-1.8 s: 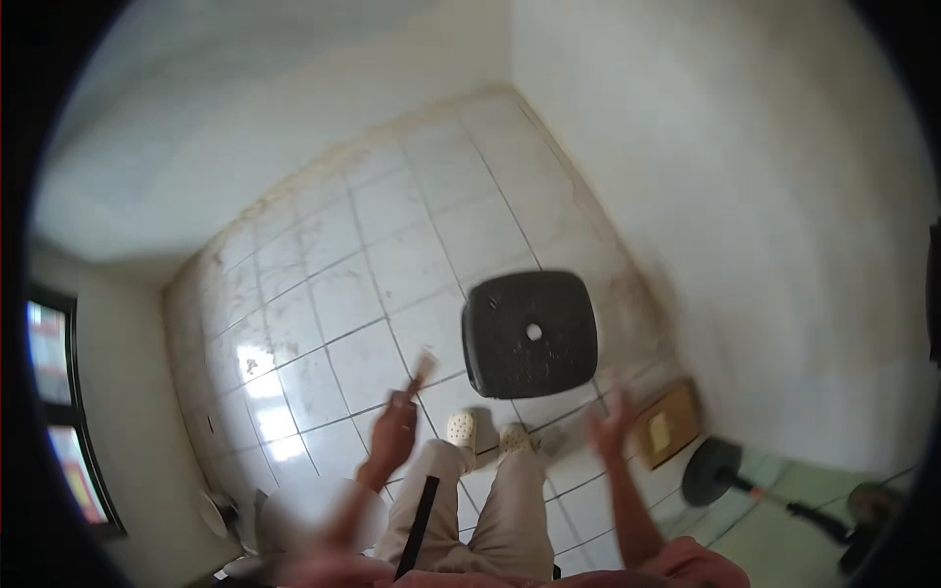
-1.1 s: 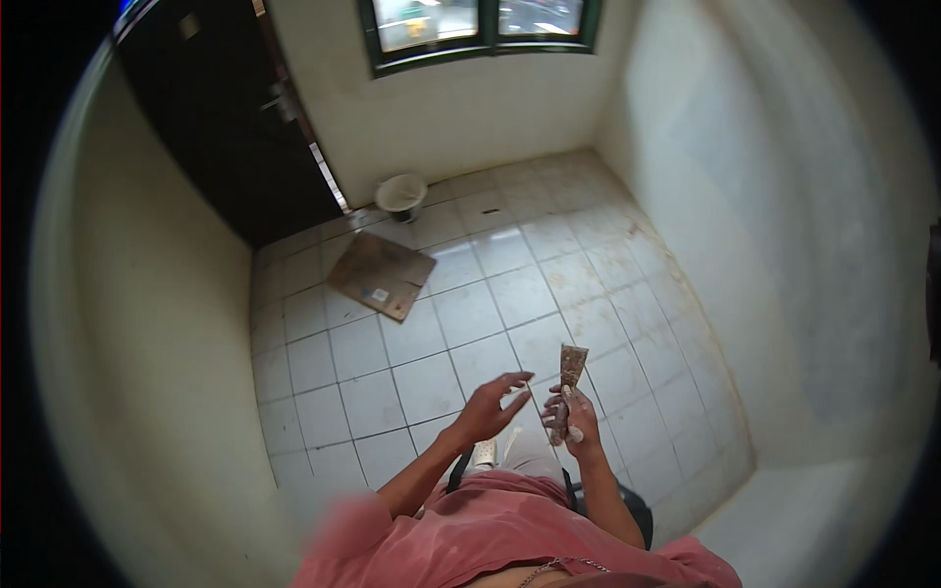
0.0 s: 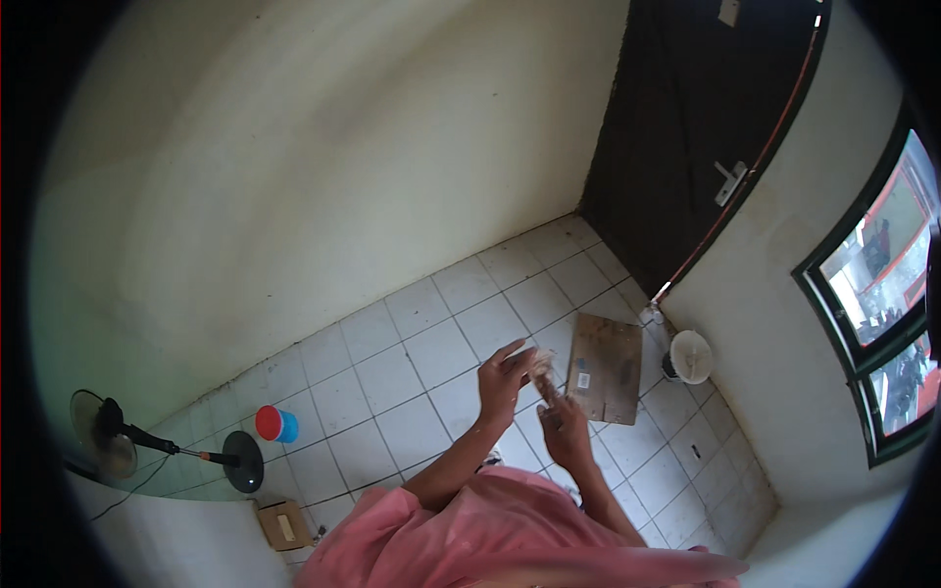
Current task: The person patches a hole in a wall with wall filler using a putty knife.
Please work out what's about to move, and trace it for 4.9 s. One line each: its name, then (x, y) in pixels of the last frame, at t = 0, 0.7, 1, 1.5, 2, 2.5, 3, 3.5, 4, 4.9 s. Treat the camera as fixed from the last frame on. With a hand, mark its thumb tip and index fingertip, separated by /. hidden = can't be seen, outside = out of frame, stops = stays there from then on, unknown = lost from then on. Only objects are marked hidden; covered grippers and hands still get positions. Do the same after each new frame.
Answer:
putty knife: (545, 385) (523, 230) (506, 166) (465, 142) (453, 114) (448, 112) (454, 112) (471, 118) (449, 112) (448, 111)
left hand: (536, 361)/(533, 349) (476, 244)/(469, 244) (456, 220)/(453, 223) (450, 137)/(449, 139) (450, 104)/(452, 114) (444, 102)/(448, 112) (451, 99)/(448, 102) (447, 126)/(446, 122) (445, 105)/(449, 112) (443, 103)/(447, 112)
right hand: (542, 411)/(547, 385) (527, 239)/(533, 225) (506, 174)/(500, 174) (465, 142)/(459, 146) (452, 117)/(448, 120) (447, 117)/(443, 118) (458, 118)/(459, 121) (470, 119)/(473, 123) (448, 111)/(446, 114) (447, 116)/(443, 114)

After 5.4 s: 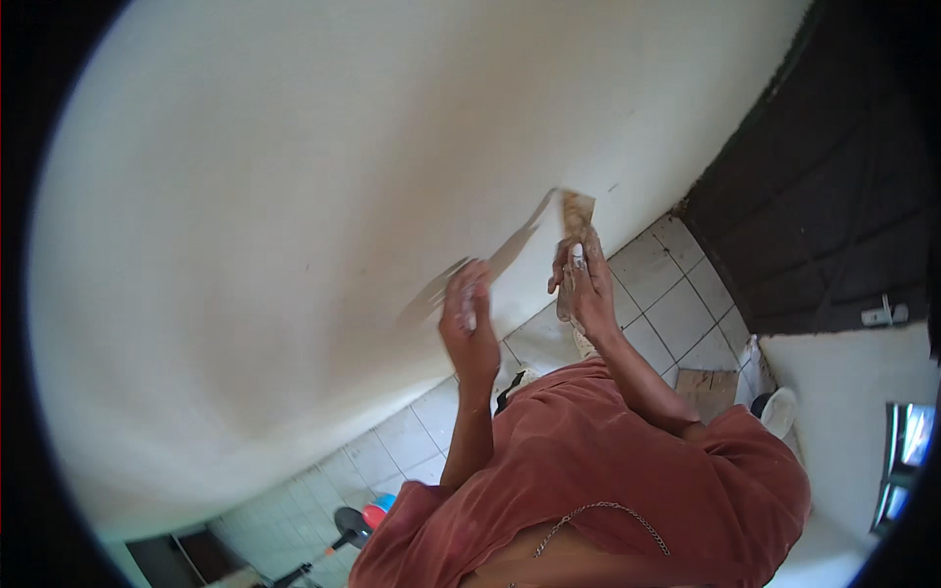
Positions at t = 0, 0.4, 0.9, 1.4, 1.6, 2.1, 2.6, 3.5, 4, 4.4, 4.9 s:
putty knife: (573, 243) (543, 234) (532, 244) (558, 226) (536, 252) (538, 257) (525, 261) (521, 262) (509, 269) (505, 277) (501, 277)
left hand: (476, 281)/(476, 266) (466, 267)/(469, 256) (479, 277)/(479, 266) (500, 296)/(503, 288) (504, 294)/(507, 287) (508, 290)/(531, 275) (513, 291)/(528, 272) (499, 275)/(534, 258) (488, 270)/(525, 280) (484, 272)/(523, 286) (478, 275)/(516, 283)
right hand: (558, 252)/(548, 240) (528, 251)/(532, 218) (522, 258)/(530, 226) (546, 239)/(557, 204) (536, 259)/(547, 224) (526, 282)/(536, 234) (518, 285)/(524, 247) (511, 286)/(520, 248) (502, 288)/(510, 250) stops

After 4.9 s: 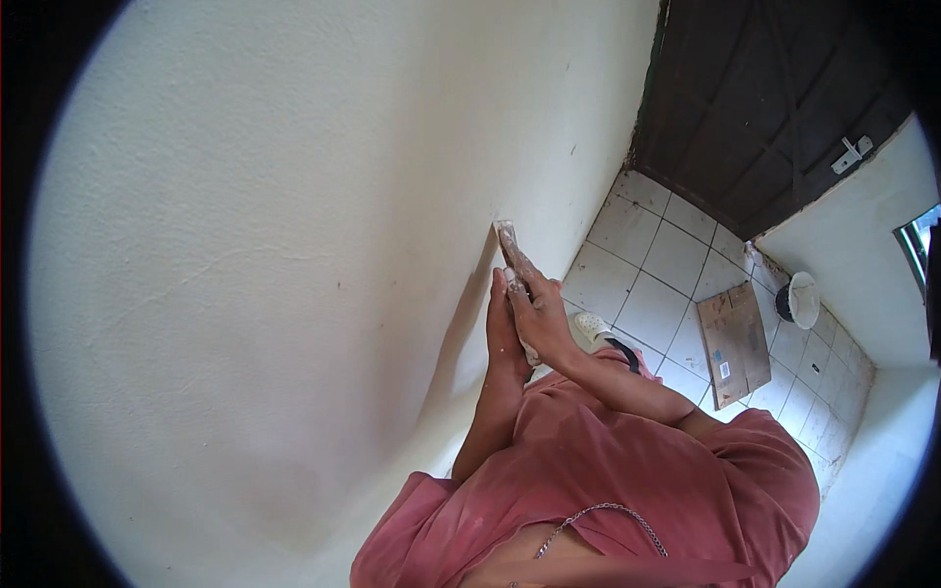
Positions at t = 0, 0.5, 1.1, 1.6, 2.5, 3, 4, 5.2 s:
putty knife: (513, 265) (514, 263) (516, 259) (515, 258) (512, 261) (516, 251) (520, 239) (513, 253)
left hand: (491, 270)/(529, 265) (495, 266)/(534, 262) (496, 267)/(532, 266) (497, 265)/(534, 263) (494, 264)/(535, 261) (495, 260)/(535, 256) (501, 251)/(536, 247) (494, 262)/(528, 251)
right hand: (516, 280)/(510, 238) (515, 277)/(511, 231) (517, 277)/(508, 231) (516, 276)/(510, 234) (511, 276)/(506, 231) (513, 266)/(508, 221) (517, 261)/(513, 214) (514, 267)/(508, 225)

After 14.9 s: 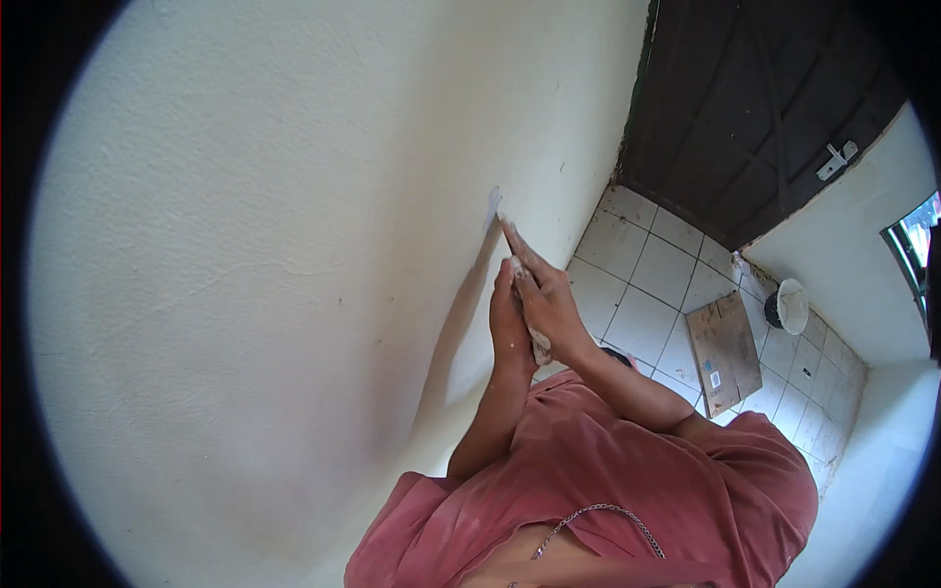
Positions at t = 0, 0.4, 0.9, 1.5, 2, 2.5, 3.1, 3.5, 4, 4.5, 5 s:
left hand: (502, 260)/(533, 257) (501, 257)/(528, 252) (497, 269)/(525, 260) (495, 279)/(522, 270) (492, 272)/(522, 268) (496, 271)/(524, 268) (496, 261)/(526, 260) (496, 264)/(523, 259) (499, 265)/(532, 259) (504, 266)/(529, 259) (508, 265)/(534, 261)
right hand: (519, 269)/(510, 221) (515, 260)/(508, 212) (510, 273)/(501, 224) (509, 287)/(499, 238) (509, 278)/(502, 230) (510, 275)/(505, 227) (512, 266)/(508, 220) (513, 267)/(507, 221) (514, 269)/(507, 221) stops

